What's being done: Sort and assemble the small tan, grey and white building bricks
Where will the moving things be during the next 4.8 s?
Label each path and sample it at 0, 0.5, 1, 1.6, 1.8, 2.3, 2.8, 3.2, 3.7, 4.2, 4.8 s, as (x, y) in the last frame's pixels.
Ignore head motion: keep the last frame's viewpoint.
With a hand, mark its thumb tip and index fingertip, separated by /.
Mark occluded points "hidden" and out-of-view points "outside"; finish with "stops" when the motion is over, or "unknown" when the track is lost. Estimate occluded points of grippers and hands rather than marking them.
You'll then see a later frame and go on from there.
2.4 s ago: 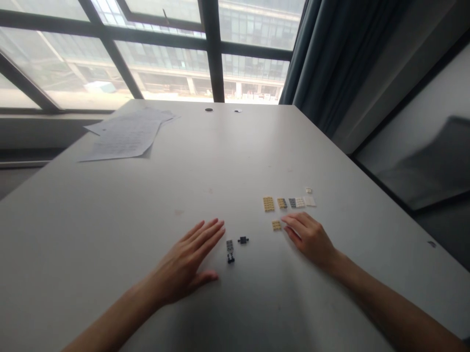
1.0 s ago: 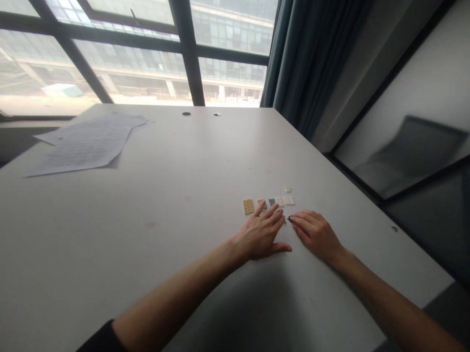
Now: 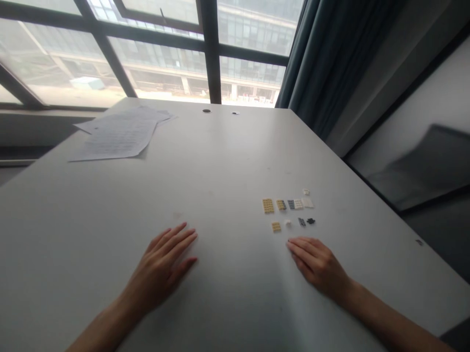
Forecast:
bunch of small tan, grey and white bricks: (289, 208) (289, 208) (289, 208) (289, 208) (289, 208) (285, 209) (209, 218) (202, 233) (186, 240) (177, 239) (130, 227)
left hand: (192, 259)/(197, 236) (186, 257)/(191, 237) (134, 310)/(130, 240) (189, 348)/(207, 267) (193, 320)/(208, 269) (277, 246)/(273, 203) (220, 236)/(208, 202) (208, 247)/(208, 209) (195, 257)/(191, 216) (190, 255)/(188, 211) (141, 241)/(121, 212)
right hand: (296, 255)/(284, 245) (303, 243)/(294, 233) (306, 279)/(285, 213) (255, 332)/(227, 270) (255, 319)/(235, 273) (284, 220)/(289, 193) (211, 233)/(210, 206) (218, 264)/(214, 229) (201, 260)/(195, 213) (185, 270)/(185, 214) (151, 241)/(167, 201)

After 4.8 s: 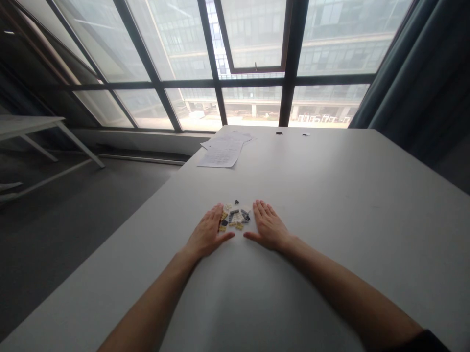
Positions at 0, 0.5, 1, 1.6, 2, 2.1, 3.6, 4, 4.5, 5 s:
bunch of small tan, grey and white bricks: (235, 217) (236, 212) (237, 209) (246, 212) (246, 212) (246, 212) (262, 212) (299, 230) (294, 220) (304, 223)
left hand: (233, 230)/(225, 204) (242, 224)/(236, 201) (239, 217)/(231, 197) (228, 213)/(220, 198) (230, 234)/(219, 195) (254, 256)/(242, 201) (267, 221)/(265, 200) (296, 227)/(294, 206) (285, 230)/(283, 212) (291, 231)/(280, 224)
right hand: (242, 233)/(252, 204) (238, 219)/(241, 202) (246, 214)/(246, 215) (329, 275)/(325, 276) outside/(410, 235) outside/(415, 236) (301, 263)/(302, 227) (297, 250)/(306, 214) (294, 231)/(296, 206) (313, 235)/(311, 223)

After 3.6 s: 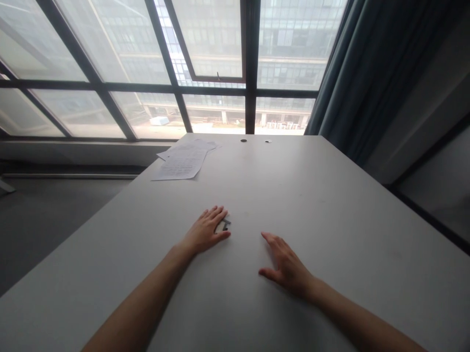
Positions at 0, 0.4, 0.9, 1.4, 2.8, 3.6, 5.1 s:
bunch of small tan, grey and white bricks: (224, 224) (258, 237) (253, 227) (260, 230) (256, 227) stops
left hand: (230, 233)/(228, 211) (256, 234)/(254, 213) (247, 238)/(245, 221) (252, 239)/(242, 234) (234, 268)/(237, 248) stops
right hand: (261, 270)/(260, 234) (259, 257)/(266, 219) (255, 238)/(257, 213) (272, 239)/(269, 228) (261, 234)/(260, 227) (245, 226)/(256, 220) (249, 265)/(247, 247)

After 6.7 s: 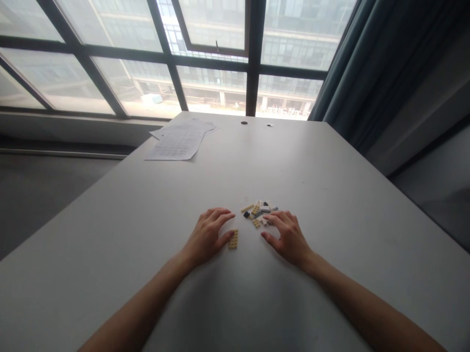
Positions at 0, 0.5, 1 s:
left hand: (232, 230)/(236, 216) (240, 211)/(253, 205) (242, 214)/(248, 204)
right hand: (264, 233)/(263, 219) (275, 230)/(272, 221) (274, 230)/(272, 222)

